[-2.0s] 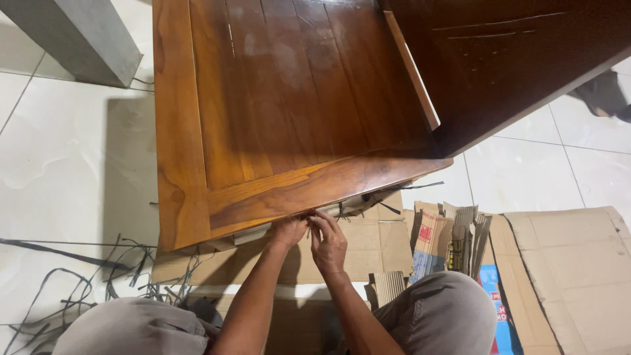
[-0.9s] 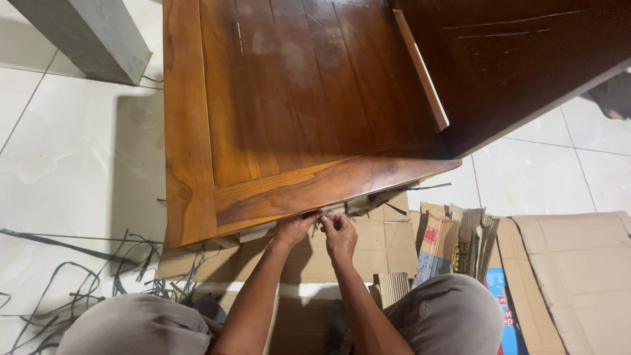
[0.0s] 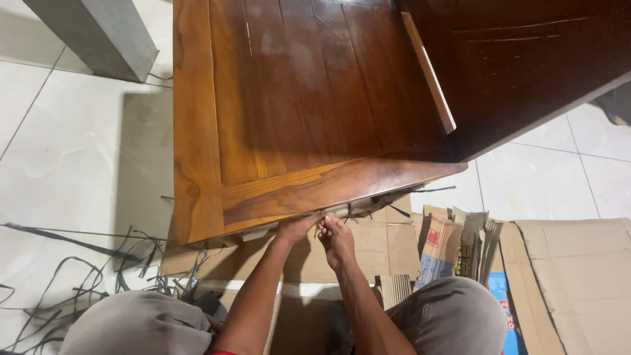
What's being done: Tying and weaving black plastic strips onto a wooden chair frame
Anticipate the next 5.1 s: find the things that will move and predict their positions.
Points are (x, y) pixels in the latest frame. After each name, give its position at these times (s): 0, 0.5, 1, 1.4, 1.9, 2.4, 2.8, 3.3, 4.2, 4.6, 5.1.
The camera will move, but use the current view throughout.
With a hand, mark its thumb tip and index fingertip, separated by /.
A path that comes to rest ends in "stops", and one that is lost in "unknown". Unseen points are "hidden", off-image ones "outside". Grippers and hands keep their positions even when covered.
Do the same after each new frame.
right hand: (326, 218)/(326, 220) (323, 225)/(323, 228) (322, 227)/(319, 224) (319, 230)/(319, 231) (322, 220)/(320, 219) stops

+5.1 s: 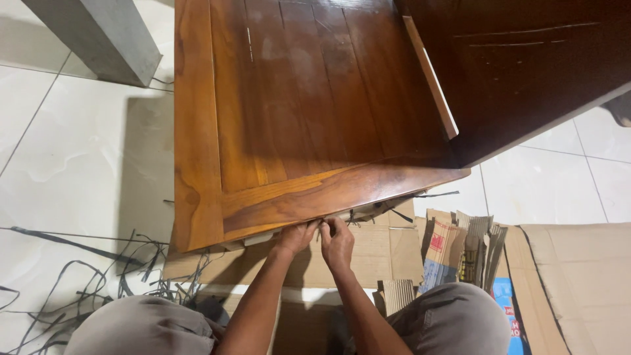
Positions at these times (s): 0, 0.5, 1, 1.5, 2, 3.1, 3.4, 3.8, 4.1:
left hand: (323, 221)/(309, 226) (319, 221)/(312, 220) (315, 222)/(318, 218) (317, 223)/(317, 219) (317, 221)/(315, 218) (321, 228)/(322, 225) (315, 232)/(318, 226) (324, 225)/(309, 222) (319, 232)/(312, 227)
right hand: (323, 225)/(323, 224) (322, 223)/(322, 223) (322, 223)/(323, 223) (319, 226)/(319, 225) (319, 233)/(318, 238) (336, 224)/(332, 233) (337, 222)/(333, 231) (339, 221)/(336, 230) (342, 231)/(338, 235)

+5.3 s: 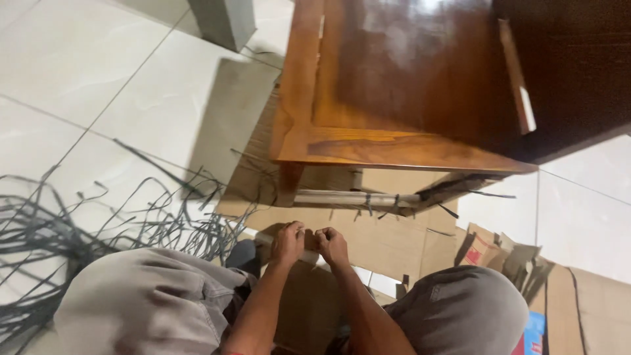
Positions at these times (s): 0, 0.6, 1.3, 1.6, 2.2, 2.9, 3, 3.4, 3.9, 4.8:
black plastic strip: hidden (253, 208) (263, 197) (289, 213) (310, 220) (340, 233) (340, 231) (333, 223) (326, 213) (327, 217)
left hand: (303, 232)/(305, 228) (262, 219)/(261, 209) (265, 203)/(265, 195) (286, 205)/(281, 200) (310, 215)/(306, 217) (327, 204)/(331, 195) (329, 207)/(334, 193) (323, 211)/(325, 197) (323, 212)/(321, 205) (333, 206)/(325, 210)
right hand: (317, 234)/(317, 237) (313, 241)/(313, 241) (311, 245)/(311, 242) (315, 228)/(316, 231) (316, 225)/(320, 231) (348, 234)/(346, 241) (345, 233)/(343, 240) (337, 220)/(334, 225) (332, 202)/(329, 207) (329, 202)/(336, 211)

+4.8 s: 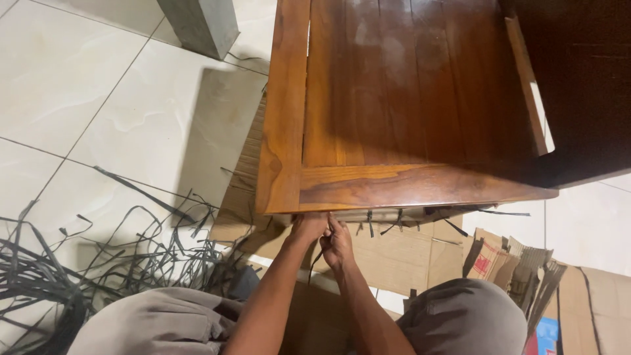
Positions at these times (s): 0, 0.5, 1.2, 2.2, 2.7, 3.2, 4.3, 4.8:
black plastic strip: (326, 227) (325, 223) (332, 209) (335, 212) (334, 212) (335, 216) (328, 219) (328, 215)
left hand: (332, 216)/(324, 219) (324, 204)/(317, 205) (328, 205)/(310, 205) (337, 202)/(328, 213) (332, 209)/(330, 212) (332, 211)/(333, 210) (326, 209)/(327, 201) (326, 206)/(326, 198)
right hand: (328, 211)/(335, 220) (327, 211)/(331, 219) (338, 201)/(336, 212) (352, 206)/(349, 210) (344, 200)/(339, 200) (349, 213)/(340, 220) (324, 219)/(326, 223) (329, 211)/(327, 226)

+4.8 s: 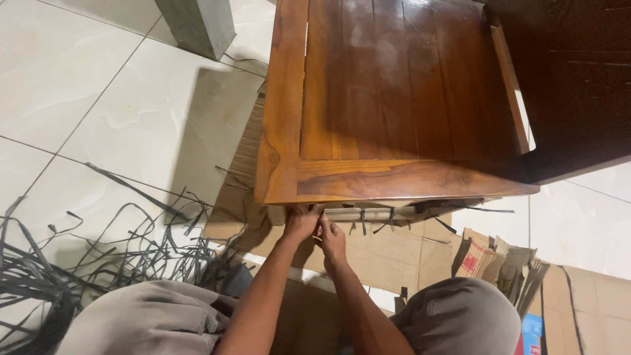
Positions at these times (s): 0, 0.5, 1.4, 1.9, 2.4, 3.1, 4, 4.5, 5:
left hand: (319, 210)/(319, 202) (323, 207)/(323, 202) (325, 214)/(325, 211) (323, 215)/(324, 213) (323, 218)/(324, 215) (321, 216)/(325, 212) (323, 206)/(322, 208) (325, 213)/(324, 212) (325, 213)/(324, 215)
right hand: (323, 215)/(321, 229) (323, 226)/(319, 235) (326, 225)/(327, 229) (325, 218)/(325, 216) (331, 217)/(333, 217) (328, 218)/(326, 221) (329, 217)/(326, 220) (324, 218)/(325, 219) (333, 217)/(331, 220)

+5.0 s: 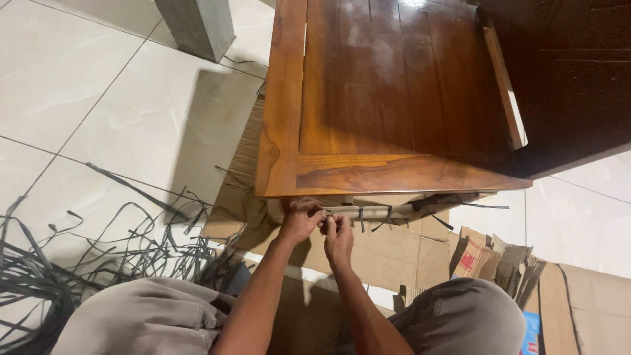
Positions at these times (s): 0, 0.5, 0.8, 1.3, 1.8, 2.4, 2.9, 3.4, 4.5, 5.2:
left hand: (324, 213)/(323, 214) (322, 212)/(322, 212) (322, 211)/(322, 211) (321, 209)/(323, 209) (320, 209)/(322, 208) (317, 204)/(318, 206) (320, 202)/(311, 205) (317, 200)/(316, 199) (317, 204)/(315, 207) (320, 208)/(319, 207)
right hand: (331, 216)/(329, 220) (326, 221)/(328, 219) (325, 221)/(328, 218) (326, 218)/(328, 214) (326, 220)/(330, 213) (323, 232)/(321, 227) (324, 234)/(322, 230) (322, 225)/(321, 227) stops

